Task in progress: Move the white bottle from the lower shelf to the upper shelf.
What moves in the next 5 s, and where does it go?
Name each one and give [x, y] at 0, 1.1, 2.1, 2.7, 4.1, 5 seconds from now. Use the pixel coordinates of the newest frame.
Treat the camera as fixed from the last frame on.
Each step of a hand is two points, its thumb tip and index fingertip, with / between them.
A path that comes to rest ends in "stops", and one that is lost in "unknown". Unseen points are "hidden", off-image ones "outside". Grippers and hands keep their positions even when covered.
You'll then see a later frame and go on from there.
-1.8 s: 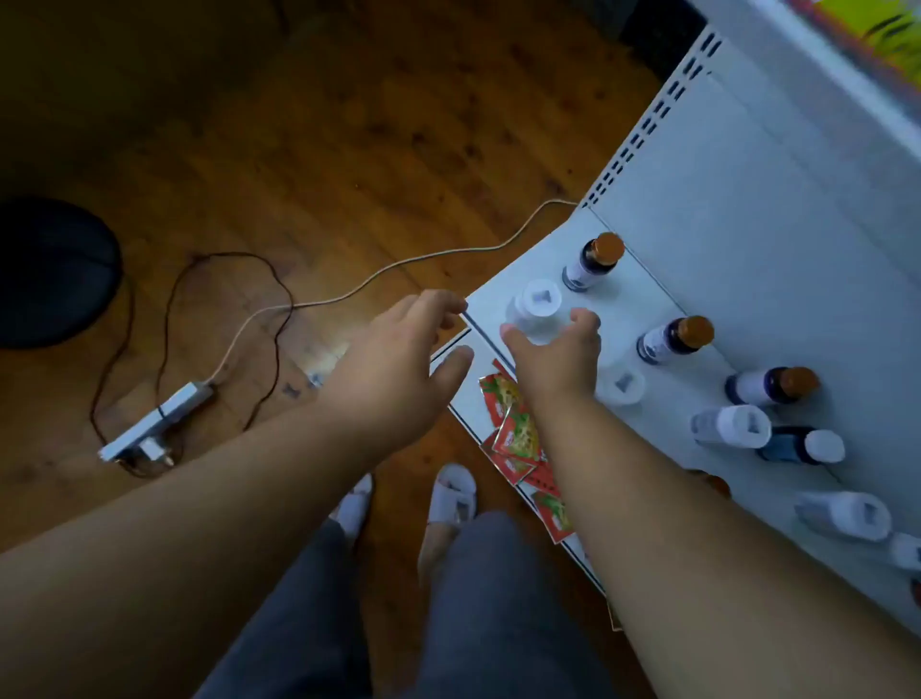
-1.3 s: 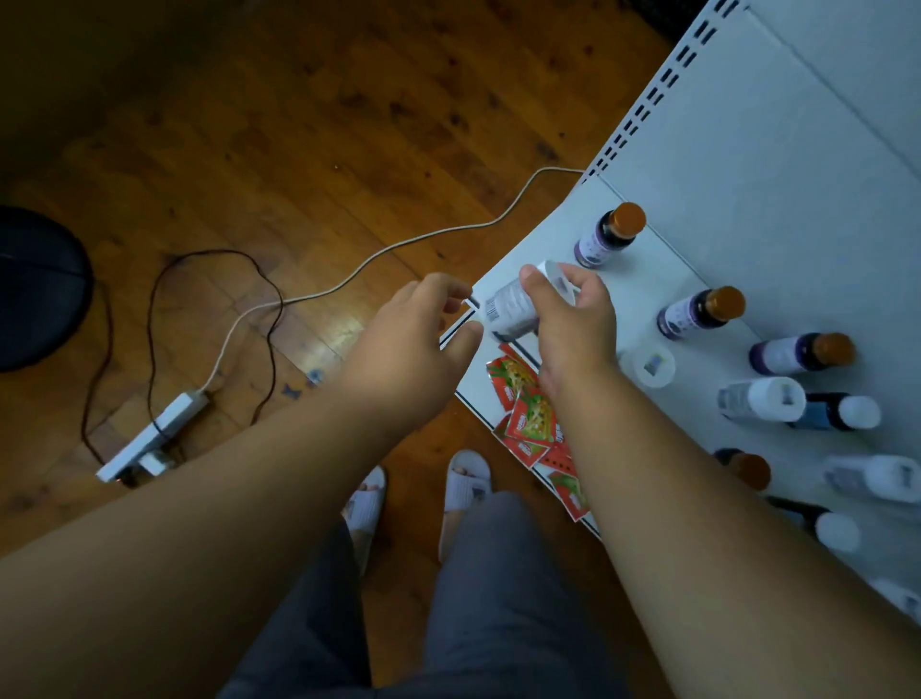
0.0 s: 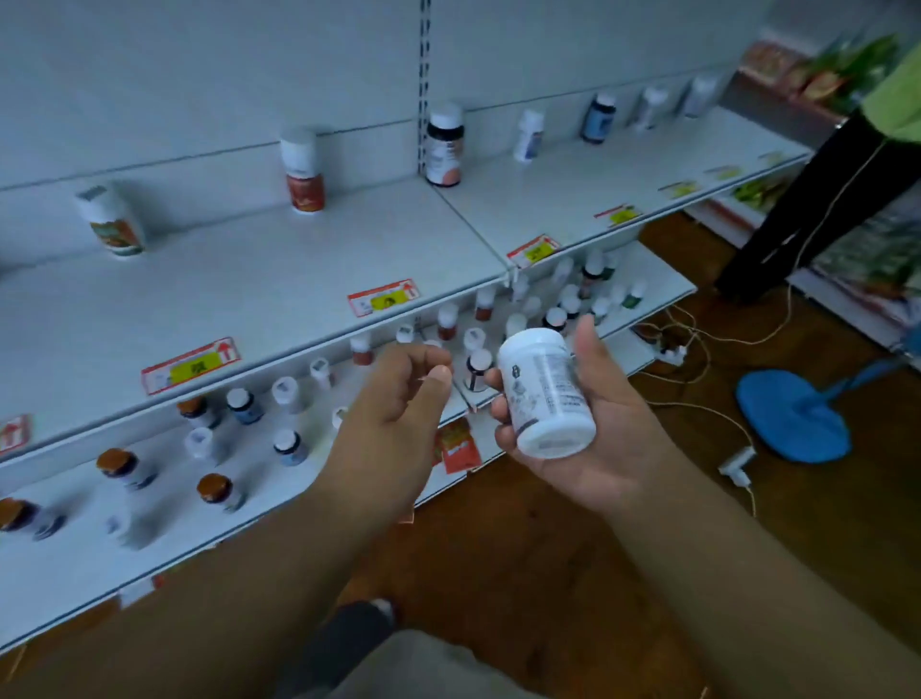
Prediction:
white pill bottle: [544, 392] outside [883, 102] [780, 81] [767, 58] hidden
left hand: [436, 363]/[454, 361] [906, 193]/[911, 204] [883, 96]/[838, 106] [771, 93]/[750, 77] [754, 92]/[742, 56] [676, 339]/[642, 330]
right hand: [570, 314]/[488, 350] outside [880, 88]/[871, 84] [769, 82]/[773, 62] [745, 84]/[742, 58] [697, 250]/[668, 235]

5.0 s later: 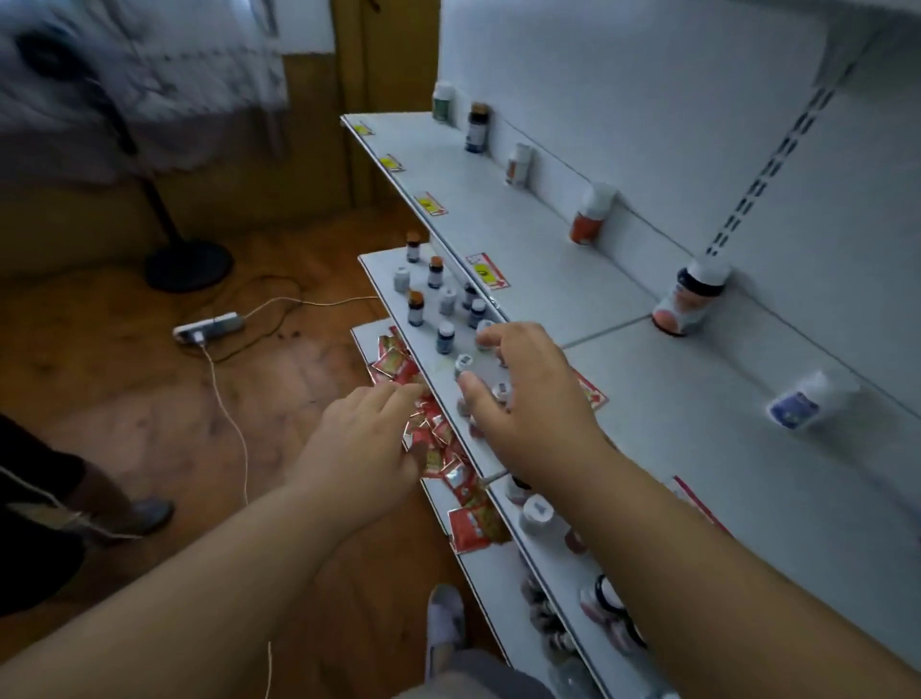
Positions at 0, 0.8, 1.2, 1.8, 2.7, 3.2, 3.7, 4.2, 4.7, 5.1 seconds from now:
white pill bottle: [401, 280] [401, 280] [401, 280] [402, 275] [314, 158] [347, 155] [434, 293] outside outside hidden
left hand: [416, 454]/[417, 395] [269, 215]/[274, 191] [318, 215]/[323, 201] [366, 275]/[372, 265] [281, 114]/[311, 142] [334, 105]/[371, 142] [442, 198]/[475, 274] [573, 660]/outside outside unknown
right hand: [463, 368]/[473, 330] [302, 188]/[306, 170] [339, 214]/[348, 209] [386, 272]/[413, 276] [320, 134]/[324, 155] [341, 107]/[375, 157] [450, 255]/[477, 286] outside unknown

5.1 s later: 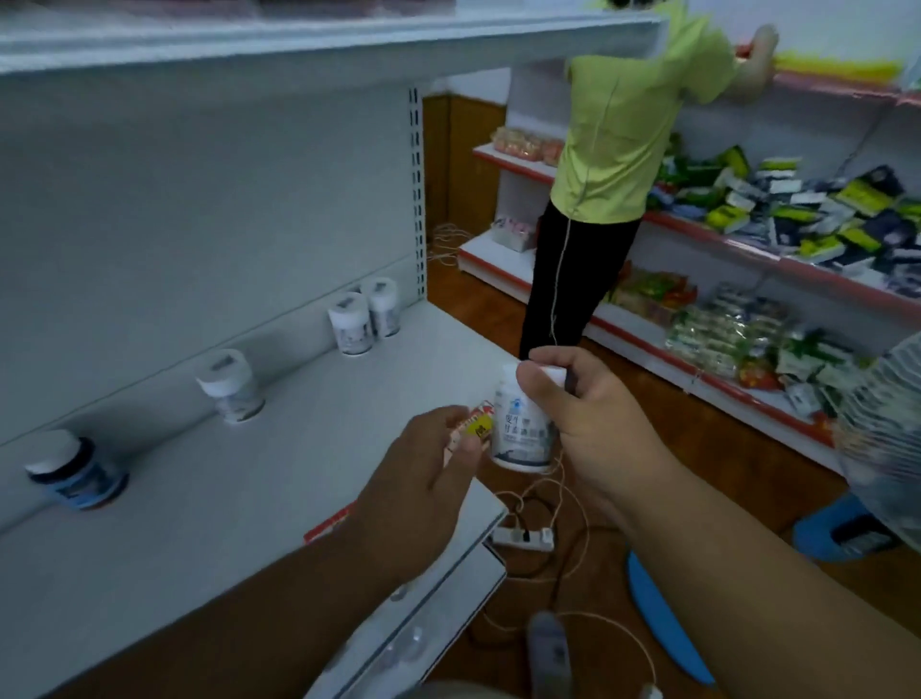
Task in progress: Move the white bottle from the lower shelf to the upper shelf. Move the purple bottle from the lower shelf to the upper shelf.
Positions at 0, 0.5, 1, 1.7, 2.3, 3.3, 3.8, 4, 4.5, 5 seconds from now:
white pill bottle: [527, 417] [413, 338] [374, 339] [377, 338] [377, 338] hidden hidden hidden hidden hidden
left hand: [470, 424]/[472, 403] [403, 383]/[353, 362] [393, 375]/[346, 356] [388, 395]/[339, 370] outside unknown
right hand: [516, 362]/[523, 348] [400, 339]/[395, 306] [372, 344]/[361, 311] [373, 371]/[368, 323] outside unknown

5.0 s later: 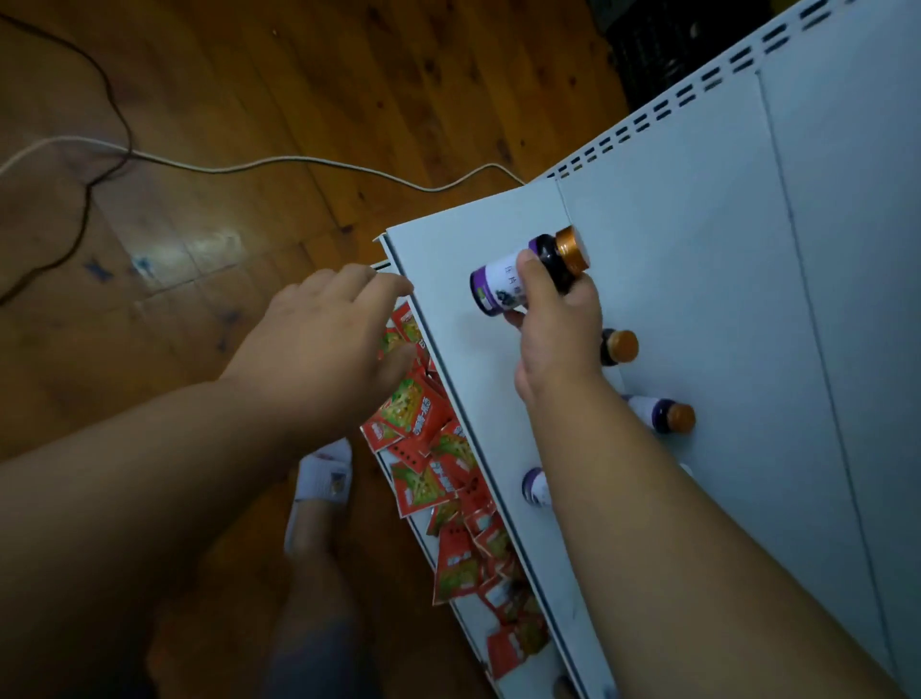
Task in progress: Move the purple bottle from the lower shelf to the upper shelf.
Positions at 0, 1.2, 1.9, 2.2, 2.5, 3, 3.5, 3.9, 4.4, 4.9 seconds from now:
purple bottle with orange cap: [524, 274] hidden outside outside outside outside stops
purple bottle with orange cap: [616, 347] [616, 347] [616, 347] [616, 347] [616, 347] [616, 347] [616, 347] [616, 347] [616, 347] [584, 380]

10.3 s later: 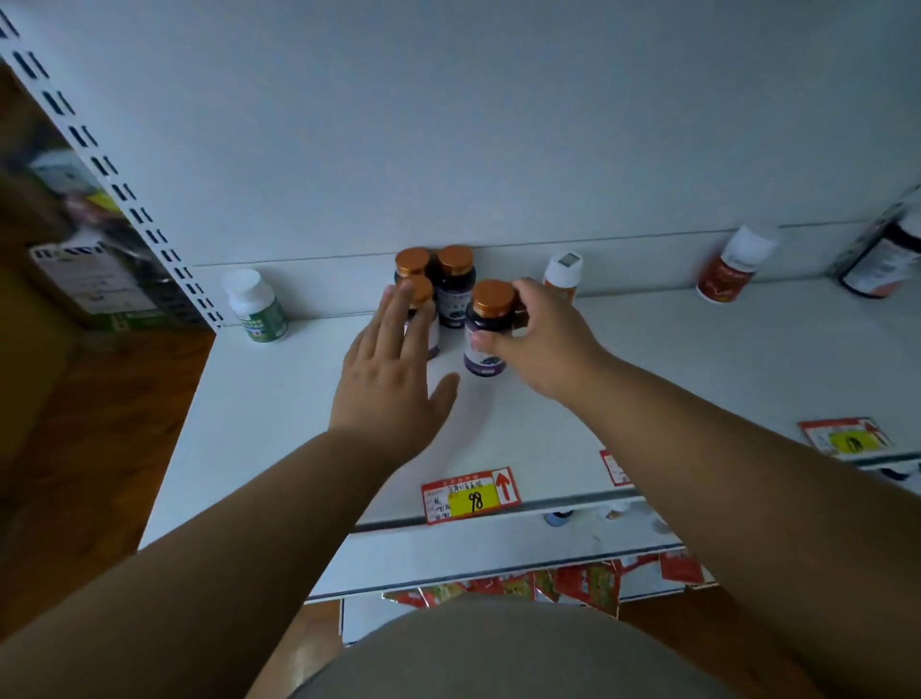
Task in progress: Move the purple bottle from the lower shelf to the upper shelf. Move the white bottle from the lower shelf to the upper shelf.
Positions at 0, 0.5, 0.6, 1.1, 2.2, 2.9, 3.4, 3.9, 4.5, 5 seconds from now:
purple bottle with orange cap: [489, 327] [464, 313] [462, 312] [454, 317] hidden hidden hidden hidden hidden hidden
white pill bottle: [482, 478] [482, 478] [482, 478] [482, 478] [482, 478] [481, 497] outside outside outside outside
left hand: [456, 372]/[424, 300] [444, 355]/[422, 276] [444, 355]/[423, 277] [456, 429]/[444, 345] [466, 569]/[471, 524] [462, 524]/[461, 497] [668, 694]/[657, 644] outside outside outside
right hand: [469, 336]/[487, 299] [455, 321]/[474, 291] [455, 322]/[475, 288] [473, 392]/[500, 339] [502, 547]/[523, 526] [465, 498]/[492, 493] [760, 684]/[712, 653] outside outside outside

